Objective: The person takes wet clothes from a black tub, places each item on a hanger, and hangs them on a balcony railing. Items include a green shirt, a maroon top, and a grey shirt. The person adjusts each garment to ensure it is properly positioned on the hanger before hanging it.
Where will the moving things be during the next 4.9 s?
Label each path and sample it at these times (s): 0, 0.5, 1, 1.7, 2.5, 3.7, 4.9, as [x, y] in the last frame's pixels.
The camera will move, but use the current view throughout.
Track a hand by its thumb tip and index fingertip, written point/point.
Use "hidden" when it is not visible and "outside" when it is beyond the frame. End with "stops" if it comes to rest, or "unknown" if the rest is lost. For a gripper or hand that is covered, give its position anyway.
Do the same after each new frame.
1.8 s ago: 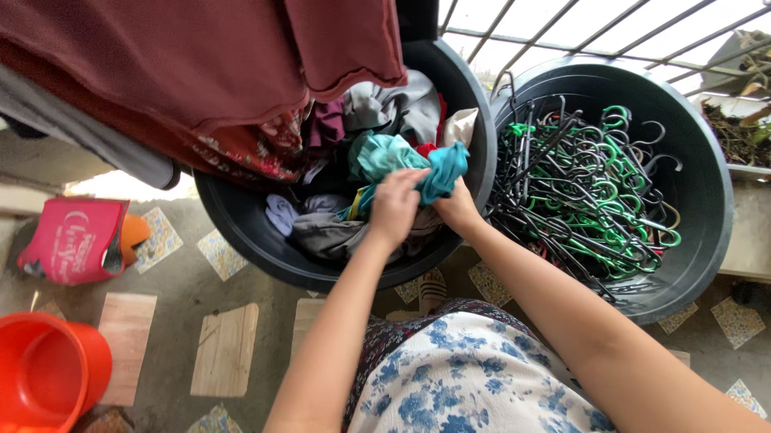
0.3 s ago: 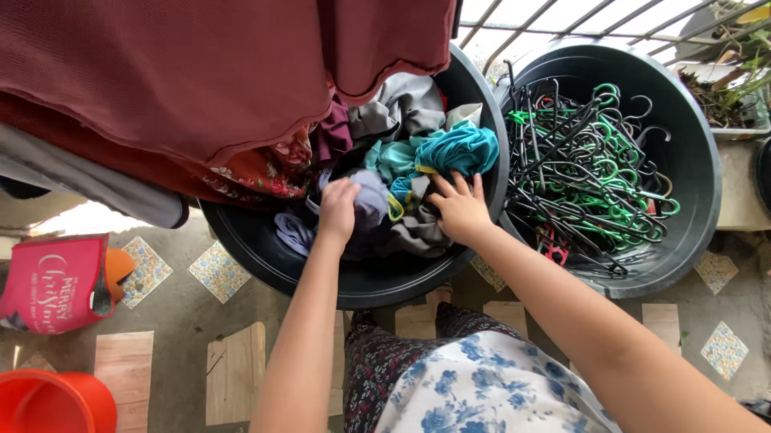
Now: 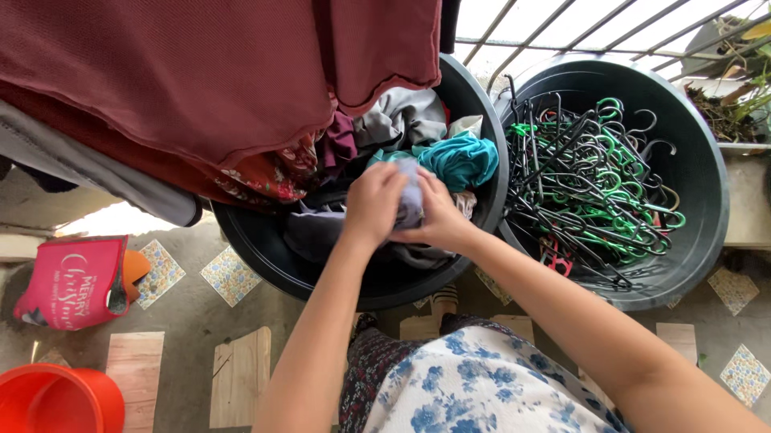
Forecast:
grey t-shirt: [406, 198] [460, 154] [426, 189] [403, 194] [459, 167] [450, 169] [455, 158]
left hand: [403, 174]/[400, 174] [399, 225]/[389, 177] [361, 140]/[347, 105] [340, 249]/[327, 224] [423, 202]/[402, 156] [367, 184]/[338, 146] [397, 184]/[381, 163]
right hand: [398, 233]/[407, 175] [543, 56]/[494, 53] [484, 125]/[465, 125] [461, 184]/[454, 174] [496, 140]/[465, 142] [524, 121]/[490, 122] [398, 187]/[383, 165]

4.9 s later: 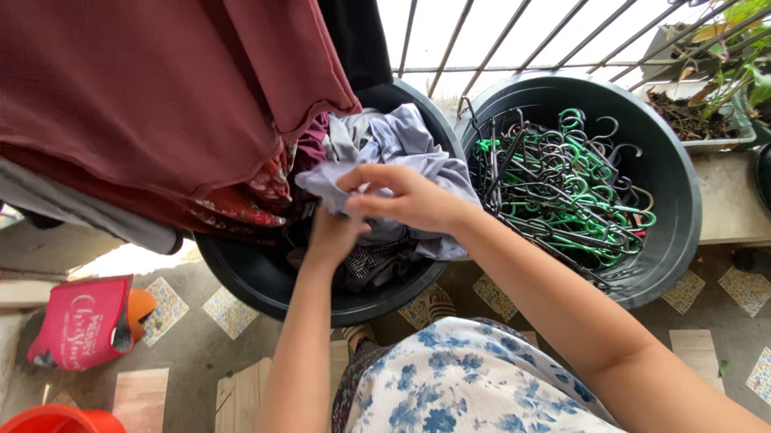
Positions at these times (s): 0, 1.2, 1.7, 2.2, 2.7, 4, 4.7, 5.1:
grey t-shirt: [404, 168] [407, 191] [377, 198] [380, 202] [375, 197] [389, 188] [407, 204] [385, 203]
left hand: [366, 199]/[354, 181] [324, 172]/[331, 169] [380, 242]/[371, 218] [337, 231]/[336, 229] [293, 221]/[288, 222] [381, 162]/[369, 159] [387, 212]/[367, 180] [499, 249]/[493, 248]
right hand: [356, 199]/[345, 181] [451, 114]/[442, 118] [415, 224]/[410, 192] [431, 199]/[439, 173] [466, 131]/[456, 127] [418, 204]/[425, 197] [457, 210]/[441, 200] [576, 209]/[567, 205]

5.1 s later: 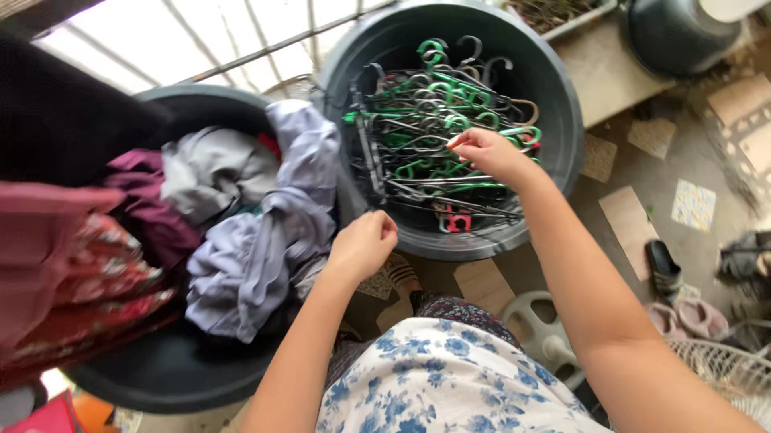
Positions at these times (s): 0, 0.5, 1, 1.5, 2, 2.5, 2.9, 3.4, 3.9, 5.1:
black plastic hanger: hidden hidden hidden hidden hidden hidden [462, 172] [501, 144] [532, 108] [295, 131]
black plastic hanger: hidden hidden hidden [341, 161] [333, 160] [323, 160] [317, 155] [332, 146] [342, 131] hidden
left hand: [392, 233]/[389, 231] [425, 204]/[427, 185] [423, 203]/[424, 185] [422, 201]/[424, 187] [424, 202]/[427, 189] [447, 177]/[452, 152] [461, 205]/[462, 168] [418, 181]/[422, 155] [424, 149]/[420, 139] [249, 274]/[256, 270]
right hand: [457, 152]/[450, 149] [470, 165]/[457, 154] [462, 171]/[466, 158] [492, 162]/[496, 150] [485, 161]/[486, 135] [480, 166]/[469, 154] [493, 161]/[481, 151] [542, 132]/[548, 137] [592, 96]/[607, 103] [352, 106]/[341, 98]

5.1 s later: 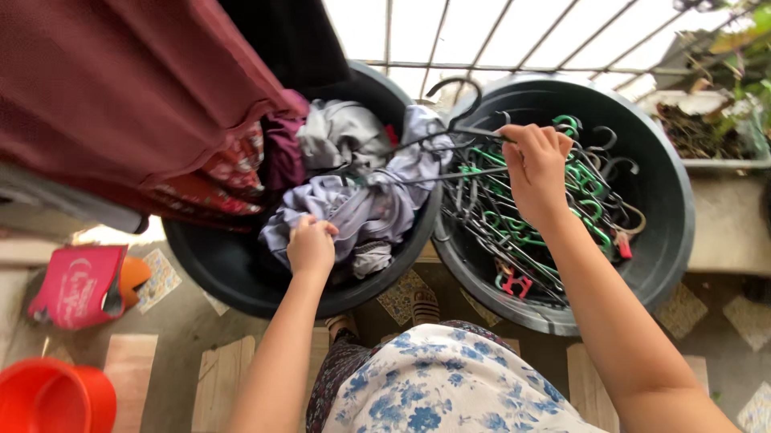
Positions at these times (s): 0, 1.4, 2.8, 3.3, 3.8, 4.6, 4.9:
grey t-shirt: [355, 204] [368, 187] [347, 196] [347, 192] [337, 199] [343, 187] [351, 186]
black plastic hanger: [448, 142] [384, 124] [341, 145] [351, 122] [334, 132] [345, 120] [348, 117]
left hand: [328, 233]/[335, 233] [330, 167]/[315, 159] [267, 187]/[249, 189] [279, 192]/[260, 170] [244, 189]/[234, 187] [260, 180]/[248, 178] [255, 181]/[243, 180]
right hand: [505, 145]/[501, 136] [443, 127]/[452, 112] [476, 129]/[474, 126] [451, 123]/[452, 105] [460, 132]/[453, 129] [433, 106]/[433, 105] [459, 62]/[454, 65]

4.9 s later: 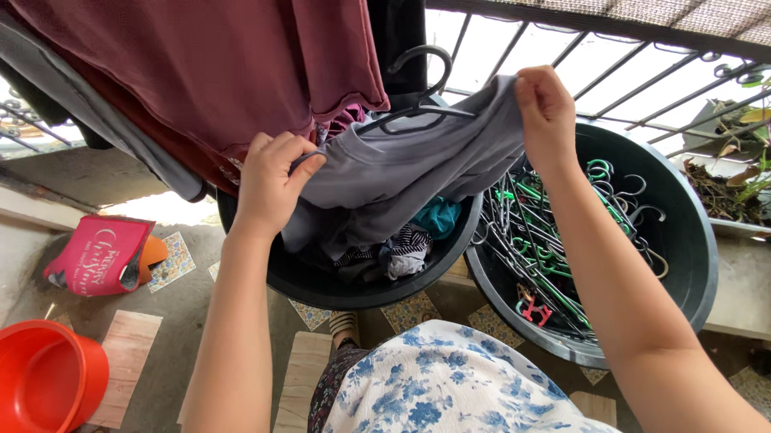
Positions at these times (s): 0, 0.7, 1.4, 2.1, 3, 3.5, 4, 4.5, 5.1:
grey t-shirt: [404, 174] [365, 164] outside outside outside outside outside outside outside
black plastic hanger: [416, 111] outside hidden hidden hidden hidden hidden hidden hidden
left hand: [325, 154]/[312, 152] [267, 59]/[247, 49] unknown
right hand: [517, 79]/[511, 81] [489, 43]/[524, 23] unknown

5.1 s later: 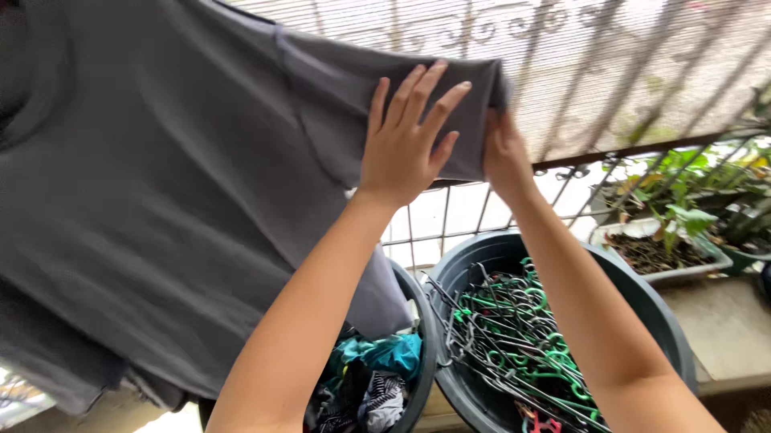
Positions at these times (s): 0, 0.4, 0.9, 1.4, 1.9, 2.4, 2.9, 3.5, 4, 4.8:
grey t-shirt: [181, 198] [194, 213] [118, 260] [118, 260] [149, 269] [160, 269] [128, 285] [90, 286] outside outside
left hand: [454, 133]/[465, 85] [463, 142]/[476, 95] [357, 200]/[349, 160] [81, 353]/[29, 365] [108, 387]/[123, 376] [126, 382]/[136, 382] outside outside outside outside
right hand: [495, 113]/[485, 96] [484, 131]/[482, 112] [412, 159]/[432, 113] [55, 359]/[10, 345] [46, 396]/[35, 382] [60, 400]/[96, 387] [46, 396]/[71, 404] [31, 417]/[71, 425] outside outside

